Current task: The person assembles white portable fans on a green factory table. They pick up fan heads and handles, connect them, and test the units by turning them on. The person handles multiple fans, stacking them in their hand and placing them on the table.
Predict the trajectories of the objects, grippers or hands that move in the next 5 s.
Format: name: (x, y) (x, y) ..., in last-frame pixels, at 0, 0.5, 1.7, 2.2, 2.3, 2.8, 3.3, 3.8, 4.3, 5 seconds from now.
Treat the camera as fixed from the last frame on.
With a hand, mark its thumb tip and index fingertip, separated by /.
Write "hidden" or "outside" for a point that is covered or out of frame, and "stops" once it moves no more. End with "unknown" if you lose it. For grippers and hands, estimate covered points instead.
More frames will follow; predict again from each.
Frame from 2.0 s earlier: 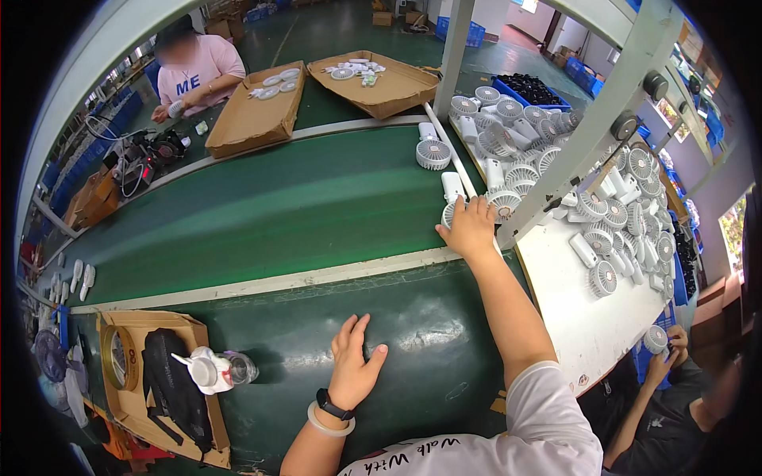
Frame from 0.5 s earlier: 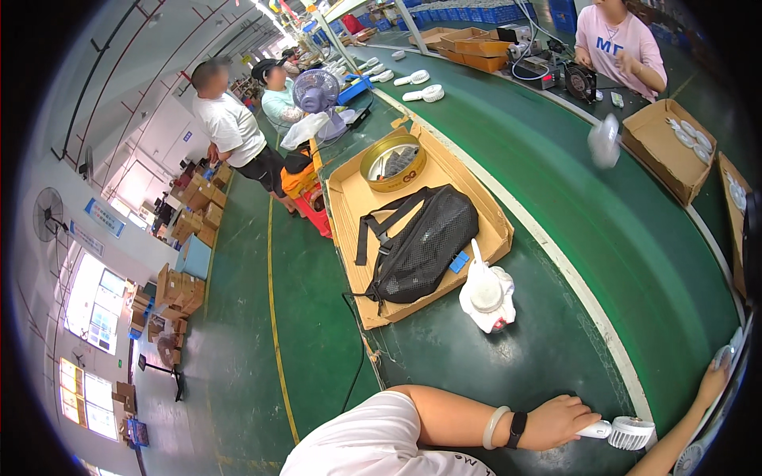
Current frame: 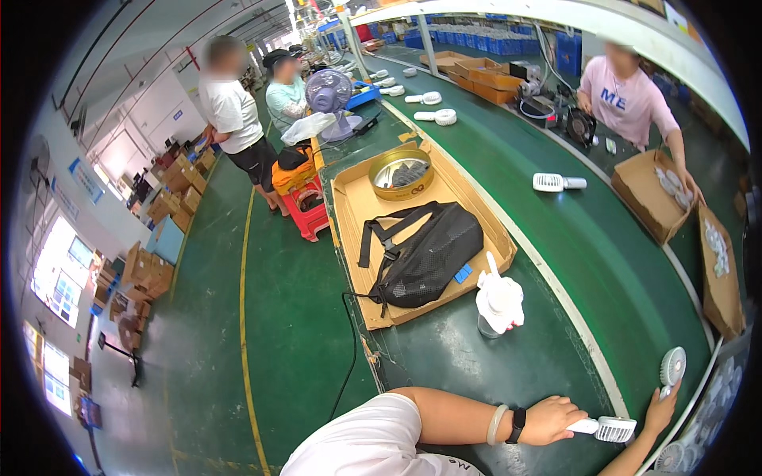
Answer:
white portable fan: (602, 428) (582, 452) (570, 471) (570, 471) (570, 471) (570, 471) (566, 433) (571, 414) (577, 406) (575, 424)
white portable fan: (670, 371) (660, 412) (647, 444) (664, 431) (661, 423) (655, 420) (640, 417) (632, 423) stops
left hand: (567, 433)/(585, 414) (565, 439)/(585, 427) outside outside/(557, 464) (534, 462)/(568, 439) (543, 438)/(567, 419) (534, 426)/(553, 404) (546, 445)/(554, 428) (549, 435)/(567, 412) (535, 458)/(565, 414)
right hand: (660, 393)/(680, 380) (641, 430)/(657, 428) (644, 441)/(651, 439) (641, 449)/(652, 446) (639, 444)/(650, 441) (633, 441)/(649, 438) (622, 441)/(642, 435) (603, 441)/(615, 439) (559, 435)/(582, 419) (555, 440)/(569, 418)

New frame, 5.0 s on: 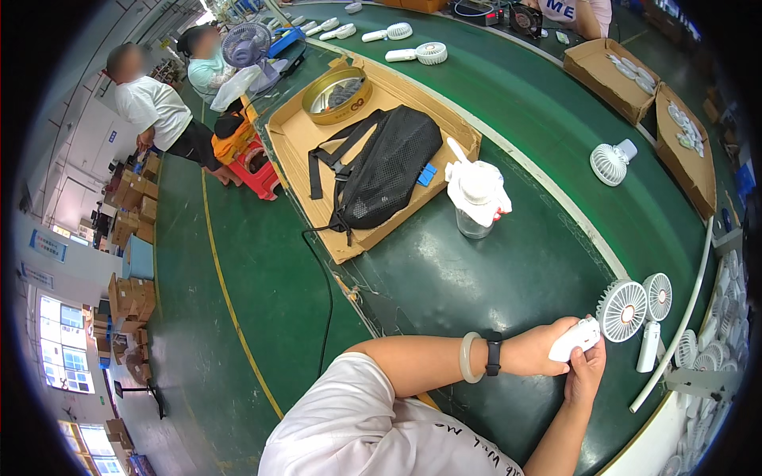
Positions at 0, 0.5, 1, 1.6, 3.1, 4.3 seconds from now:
white portable fan: (605, 324) (606, 326) (608, 325) (609, 325) (612, 318) (626, 329)
left hand: (562, 369)/(582, 313) (550, 376)/(580, 318) (557, 370)/(579, 316) (555, 362)/(584, 320) (552, 369)/(557, 339) (547, 365)/(556, 346)
right hand: (579, 346)/(587, 318) (592, 338)/(589, 317) (586, 339)/(592, 317) (601, 335)/(595, 319) (581, 341)/(583, 323) (575, 338)/(578, 319)

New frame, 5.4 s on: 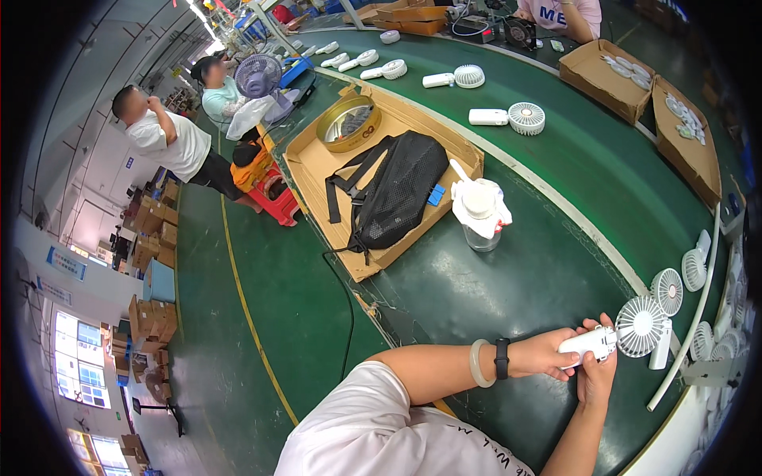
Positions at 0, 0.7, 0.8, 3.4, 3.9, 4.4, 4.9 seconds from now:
white portable fan: (697, 262) (697, 262) (697, 262) (698, 266) (679, 315) (663, 341) (616, 378)
left hand: (579, 355)/(585, 348) (573, 335)/(580, 310) (574, 335)/(581, 310) unknown
right hand: (588, 352)/(602, 314) (572, 350)/(602, 315) (573, 350)/(603, 316) (690, 275)/(706, 272) (662, 327)/(684, 326) (643, 367)/(668, 360) (639, 408)/(646, 369)

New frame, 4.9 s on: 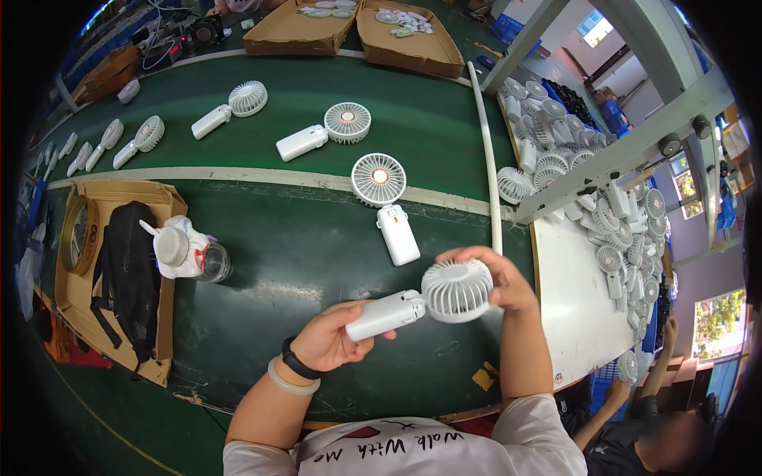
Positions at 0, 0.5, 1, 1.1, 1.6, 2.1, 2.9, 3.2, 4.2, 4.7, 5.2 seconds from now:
white portable fan: hidden hidden (587, 220) (587, 234) (572, 283) hidden hidden hidden hidden hidden hidden
white portable fan: (386, 205) (386, 205) (386, 205) (386, 205) (386, 205) (386, 205) (386, 205) (386, 205) (390, 208) (384, 226) (385, 234)
white portable fan: (426, 302) (344, 255) (341, 253) (342, 256) (355, 254) (364, 253) (371, 254) (370, 254) (319, 261) stops
left hand: (352, 304)/(392, 306) (370, 323)/(364, 276) (356, 297)/(359, 272) (341, 287)/(362, 273) (356, 292)/(357, 262) (379, 318)/(350, 261) (383, 318)/(356, 261) unknown
right hand: (493, 290)/(469, 254) (541, 219)/(547, 202) (577, 242)/(584, 236) (580, 263)/(590, 255) (511, 266)/(517, 244) (367, 279)/(359, 256) (374, 282)/(364, 258) (372, 281)/(363, 259) (405, 245)/(402, 228) (430, 242)/(387, 250) (397, 263)/(385, 251)

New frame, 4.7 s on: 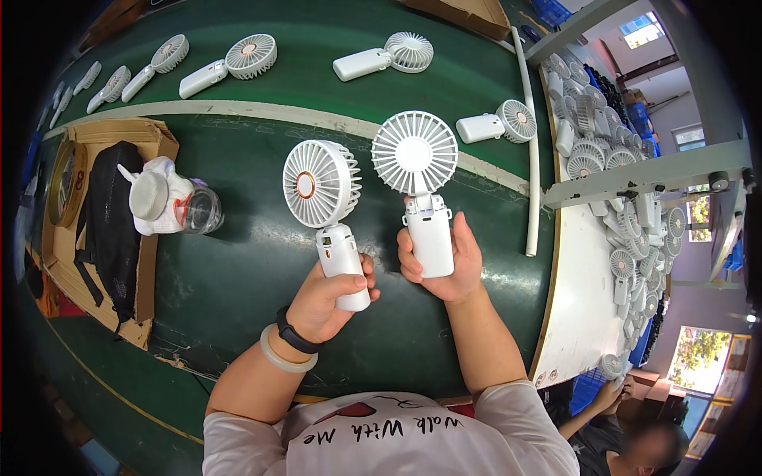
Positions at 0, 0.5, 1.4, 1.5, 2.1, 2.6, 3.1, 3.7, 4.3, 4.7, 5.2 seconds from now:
white portable fan: (421, 190) (421, 199) (421, 206) (423, 207) (379, 213) (361, 198) (365, 214) (377, 213) (391, 212) (384, 218) (385, 212)
white portable fan: (330, 223) (331, 222) (331, 226) (332, 226) (324, 221) (318, 219) (326, 224) (323, 225) (323, 226) (318, 231) (341, 235)
white portable fan: (499, 124) (499, 124) (499, 124) (499, 124) (499, 124) (522, 120) (462, 195) (449, 193) (448, 203) (449, 205) (439, 201)
left hand: (364, 281)/(358, 257) (362, 281)/(358, 258) (361, 285)/(359, 257) (361, 285)/(359, 255) (337, 268)/(369, 233) (323, 274)/(363, 232) (340, 286)/(369, 241) (338, 287)/(368, 244) (336, 284)/(367, 246) (351, 292)/(360, 245) (384, 303)/(383, 249)
right hand: (462, 212)/(412, 214) (422, 231)/(407, 214) (406, 237)/(404, 212) (406, 237)/(405, 211) (392, 243)/(394, 209) (507, 146)/(524, 144) (481, 229)/(437, 192) (456, 213)/(419, 198) (415, 231)/(411, 206) (413, 233)/(411, 207) (419, 230)/(417, 202)

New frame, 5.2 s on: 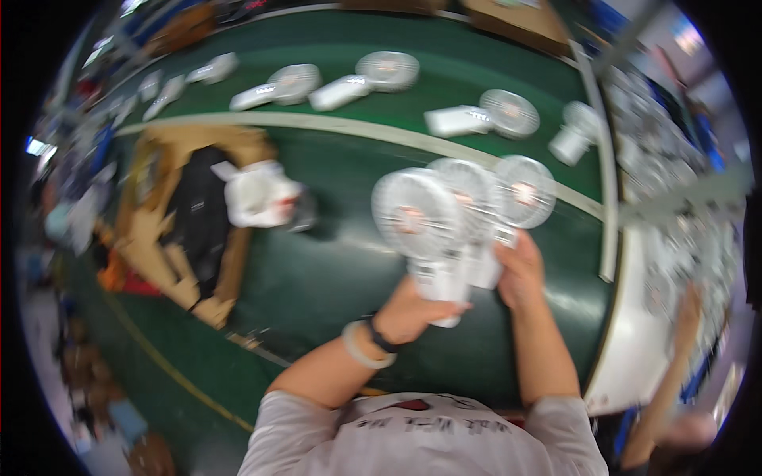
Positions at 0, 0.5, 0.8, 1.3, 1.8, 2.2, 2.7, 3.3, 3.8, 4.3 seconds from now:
white portable fan: (467, 220) (464, 204) (485, 224) (494, 213) (476, 230) (513, 214) (518, 250) (635, 305) (634, 317) (662, 314)
white portable fan: (426, 244) (459, 255) (501, 275) (525, 239) (511, 253) (541, 237) (542, 276) (621, 345) (621, 337) (645, 329)
white portable fan: (512, 217) (486, 171) (474, 187) (469, 201) (448, 214) (479, 210) (485, 242) (662, 311) (650, 303) (676, 309)
white portable fan: (367, 79) (367, 79) (367, 79) (367, 79) (367, 79) (367, 79) (367, 79) (367, 79) (500, 104) (538, 163)
left hand: (458, 307)/(462, 261) (477, 307)/(464, 242) (481, 315)/(454, 238) (482, 330)/(493, 273) (474, 317)/(472, 255) (471, 324)/(500, 319) (472, 334)/(468, 288) (457, 311)/(471, 282) (473, 137)/(465, 109) (498, 207)/(500, 183)
right hand: (495, 246)/(495, 221) (498, 287)/(487, 231) (474, 306)/(475, 249) (536, 267)/(492, 223) (521, 290)/(485, 246) (557, 247)/(499, 212) (557, 274)/(495, 239) (592, 363)/(611, 325) (607, 361)/(638, 340) (565, 255)/(567, 231)

